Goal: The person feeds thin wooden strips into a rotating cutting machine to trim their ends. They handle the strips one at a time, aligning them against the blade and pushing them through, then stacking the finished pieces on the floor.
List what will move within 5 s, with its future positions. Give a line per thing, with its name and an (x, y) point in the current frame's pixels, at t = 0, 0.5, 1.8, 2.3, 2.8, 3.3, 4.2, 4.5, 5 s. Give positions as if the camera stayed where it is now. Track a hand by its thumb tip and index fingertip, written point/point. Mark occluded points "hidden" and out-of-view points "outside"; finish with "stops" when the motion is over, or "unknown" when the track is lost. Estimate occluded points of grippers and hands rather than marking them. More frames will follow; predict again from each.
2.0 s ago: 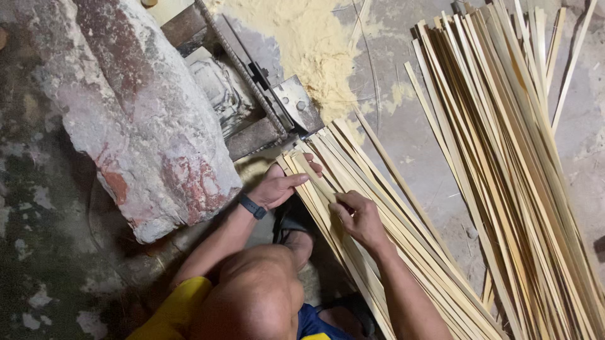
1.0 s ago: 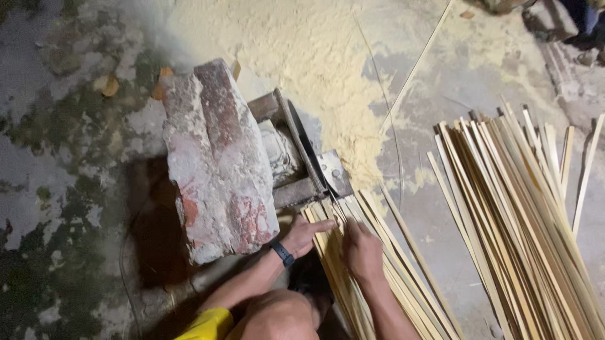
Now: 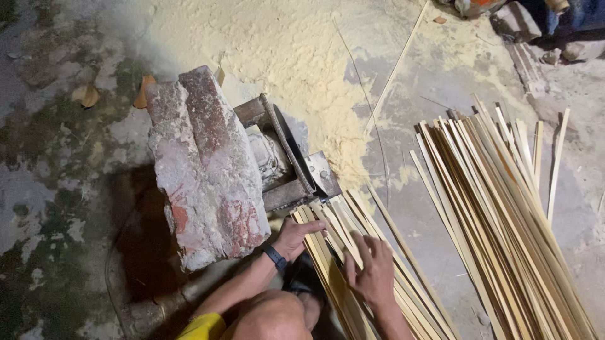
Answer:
right hand: (349, 253)/(354, 235) (328, 233)/(332, 220) (322, 224)/(325, 213) (343, 251)/(342, 233) (344, 236)/(343, 226) (334, 229)/(333, 212) (341, 232)/(339, 221) (327, 221)/(329, 212) (346, 238)/(341, 222)

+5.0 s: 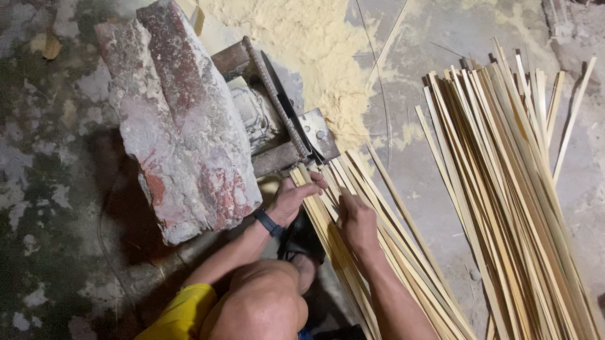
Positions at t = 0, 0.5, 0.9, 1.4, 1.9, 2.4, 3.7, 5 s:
small bundle of thin wooden strips: (338, 251) (339, 256) (340, 253) (341, 260) (343, 252) (342, 254) (351, 254) (336, 253)
right hand: (344, 206)/(338, 188) (347, 216)/(349, 197) (339, 202)/(333, 187) (339, 225)/(344, 210) (343, 201)/(340, 192) (347, 204)/(348, 197) (328, 188)/(330, 183) (328, 200)/(332, 177)

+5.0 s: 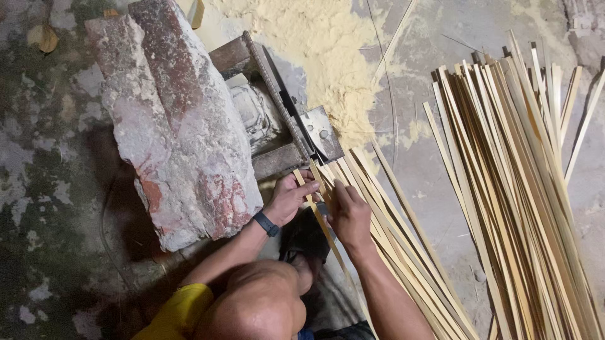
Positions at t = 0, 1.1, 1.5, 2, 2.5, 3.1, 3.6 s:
thin wooden strip: (364, 247) (372, 257) (379, 256) hidden hidden hidden hidden
left hand: (316, 185)/(316, 181) (325, 192)/(329, 190) (326, 180)/(334, 181) (322, 186)/(327, 185) (339, 205)/(343, 203) (342, 218)/(340, 216) (343, 220)/(342, 220)
right hand: (331, 203)/(335, 181) (343, 205)/(343, 189) (343, 216)/(342, 195) (358, 232)/(378, 203) (391, 272)/(428, 240) (540, 244)/outside (538, 243)/(562, 230)

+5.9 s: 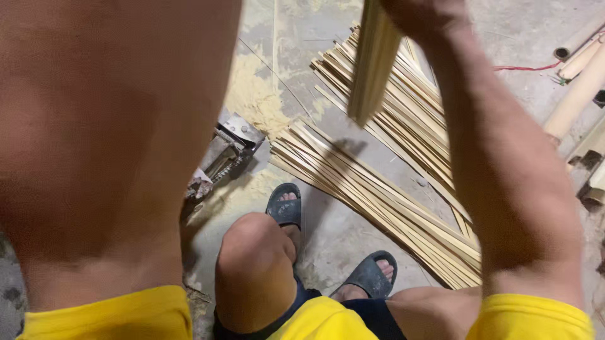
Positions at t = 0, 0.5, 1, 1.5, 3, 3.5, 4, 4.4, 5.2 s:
thick bundle of thin wooden strips: hidden (379, 20) (426, 100) (349, 206) (296, 214) (294, 208) (298, 214) (297, 209) (295, 206)
thin wooden strip: hidden hidden hidden hidden hidden (314, 179) (299, 177) hidden hidden

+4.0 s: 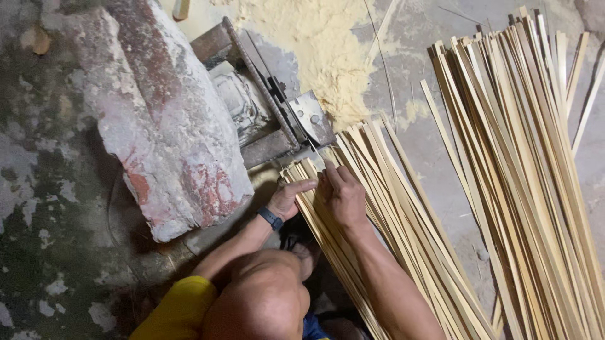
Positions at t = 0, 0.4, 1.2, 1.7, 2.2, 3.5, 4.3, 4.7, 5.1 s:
thin wooden strip: hidden hidden hidden hidden (374, 233) (362, 228) hidden hidden hidden
left hand: (312, 183)/(317, 180) (313, 178)/(318, 175) stops
right hand: (326, 179)/(327, 162) (335, 214)/(339, 207) (329, 174)/(325, 161) (331, 226)/(335, 209) (355, 211)/(349, 191) (329, 188)/(325, 164) (335, 202)/(336, 192) (324, 171)/(320, 155) (340, 206)/(345, 191)

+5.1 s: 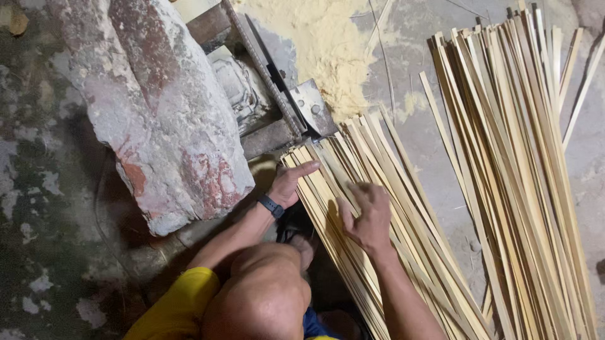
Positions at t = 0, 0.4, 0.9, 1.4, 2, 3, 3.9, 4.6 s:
right hand: (343, 199)/(348, 184) (328, 171)/(326, 151) (341, 198)/(342, 189) (328, 168)/(326, 150) (339, 179)/(336, 163) (333, 173)/(330, 156) (360, 196)/(356, 184) (336, 173)/(333, 163)

